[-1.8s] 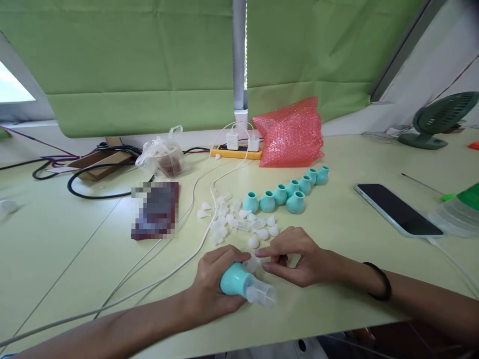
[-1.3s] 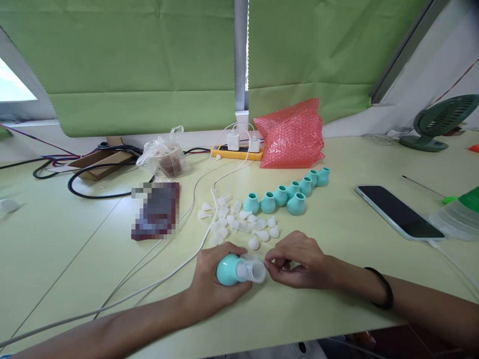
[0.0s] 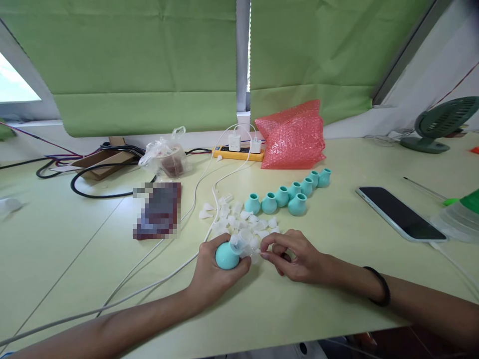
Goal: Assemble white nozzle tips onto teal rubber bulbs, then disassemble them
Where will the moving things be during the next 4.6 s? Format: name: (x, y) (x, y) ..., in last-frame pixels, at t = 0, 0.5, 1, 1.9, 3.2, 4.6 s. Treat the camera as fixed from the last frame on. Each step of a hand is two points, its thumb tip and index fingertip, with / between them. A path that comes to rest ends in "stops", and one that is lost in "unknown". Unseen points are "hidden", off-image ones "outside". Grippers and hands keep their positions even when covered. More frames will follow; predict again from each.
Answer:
teal rubber bulb: (227, 256) (228, 259) (227, 257) (229, 254) (240, 262) (246, 286)
translucent white nozzle tip: (245, 244) (245, 247) (246, 246) (249, 245) (261, 250) (272, 276)
left hand: (249, 258)/(243, 255) (250, 260)/(244, 257) (249, 260)/(244, 256) (251, 257)/(246, 249) (256, 264)/(258, 245) (264, 297)/(260, 294)
right hand: (265, 257)/(262, 255) (264, 259)/(253, 245) (266, 250)/(262, 249) (268, 246)/(262, 229) (263, 259)/(255, 241) (280, 281)/(267, 274)

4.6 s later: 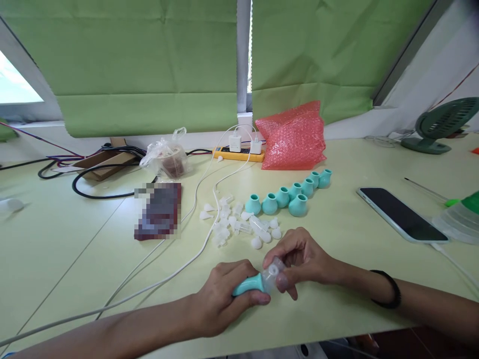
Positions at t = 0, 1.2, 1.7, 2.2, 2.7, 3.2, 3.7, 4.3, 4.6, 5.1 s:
teal rubber bulb: (248, 286) (272, 247) (289, 220) (284, 214) stops
translucent white nozzle tip: (273, 276) (237, 238) (242, 239) (243, 250) (253, 255) (250, 255) (250, 256) stops
left hand: (265, 297)/(262, 294) (245, 251)/(254, 259) (247, 253)/(258, 251) (249, 260)/(246, 239) (254, 262)/(259, 247) (257, 261)/(257, 247) (258, 262)/(257, 250) (258, 263)/(255, 252) stops
right hand: (281, 282)/(268, 274) (286, 249)/(291, 252) (293, 215)/(300, 222) (287, 209)/(294, 214) (267, 261)/(262, 243) (264, 260)/(260, 257) (265, 260)/(259, 255) (264, 259)/(260, 259) (262, 262)/(262, 264) (264, 264)/(261, 257)

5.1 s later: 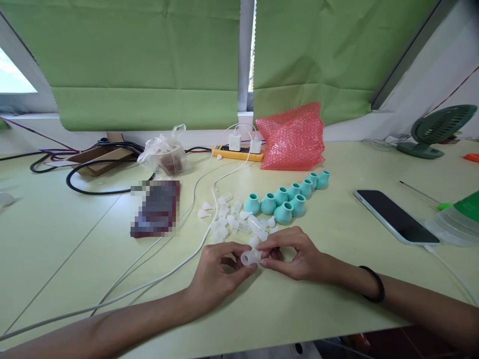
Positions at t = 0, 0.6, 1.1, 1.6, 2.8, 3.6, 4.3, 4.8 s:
left hand: (256, 264)/(255, 254) (259, 271)/(259, 261) (260, 268)/(259, 259) (261, 266)/(257, 258) (242, 258)/(245, 253) (244, 254)/(248, 248) (246, 260)/(253, 231) (241, 240)/(243, 214)
right hand: (262, 263)/(260, 256) (266, 269)/(259, 265) (265, 263)/(262, 265) (268, 263)/(264, 266) (279, 221)/(275, 221) (269, 225)/(264, 225) (256, 254)/(246, 231) (256, 244)/(243, 228)

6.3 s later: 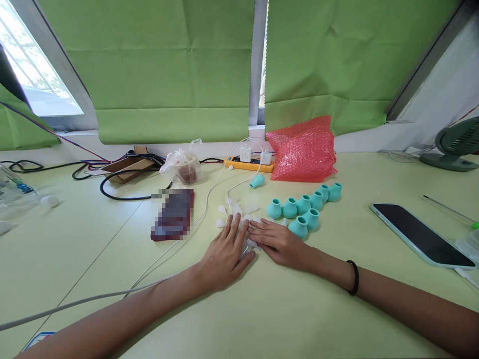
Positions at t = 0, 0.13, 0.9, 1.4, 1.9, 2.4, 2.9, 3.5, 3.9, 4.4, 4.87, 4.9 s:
teal rubber bulb: (275, 209) (275, 209) (273, 203) (264, 199) stops
teal rubber bulb: (311, 219) (311, 219) (311, 219) (311, 220) (326, 223) stops
pile of white nozzle tips: (244, 225) (244, 225) (244, 223) (243, 227) (239, 221) (238, 220) (232, 215) stops
translucent white nozzle tip: hidden hidden hidden hidden (256, 249) (256, 249) (255, 261) (250, 254) (247, 250) (247, 248) stops
left hand: (253, 255)/(248, 223) (252, 253)/(246, 222) (248, 253)/(257, 232) (236, 237)/(242, 230) (243, 255)/(260, 238) (252, 257)/(259, 237) (242, 253)/(254, 254) (250, 261)/(265, 258) (244, 254)/(253, 255) (233, 267)/(250, 257) (241, 254)/(249, 241) (244, 254)/(249, 242)
right hand: (259, 243)/(246, 239) (255, 247)/(243, 231) (260, 237)/(249, 219) (258, 231)/(253, 225) (257, 232)/(253, 232) (258, 231)/(253, 229) (259, 245)/(255, 244) (262, 244)/(259, 243) (257, 251)/(254, 250) (256, 253)/(253, 252) (256, 255)/(252, 258) (256, 255)/(251, 258)

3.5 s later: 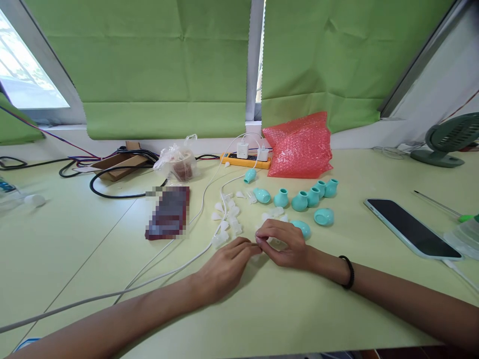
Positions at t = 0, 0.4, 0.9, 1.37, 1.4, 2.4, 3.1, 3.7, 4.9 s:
translucent white nozzle tip: (249, 252) (246, 247) (245, 245) stops
left hand: (248, 258)/(263, 255) (242, 252)/(251, 252) (231, 264)/(248, 254) (239, 251)/(247, 238) (242, 251)/(247, 239) (247, 250)/(250, 244) stops
right hand: (260, 241)/(257, 240) (255, 248)/(252, 247) (254, 250)/(252, 248) (254, 252)/(250, 255) (254, 252)/(249, 255) (255, 248)/(251, 248) (256, 249)/(251, 251) (256, 252)/(252, 250) (256, 249)/(251, 243)

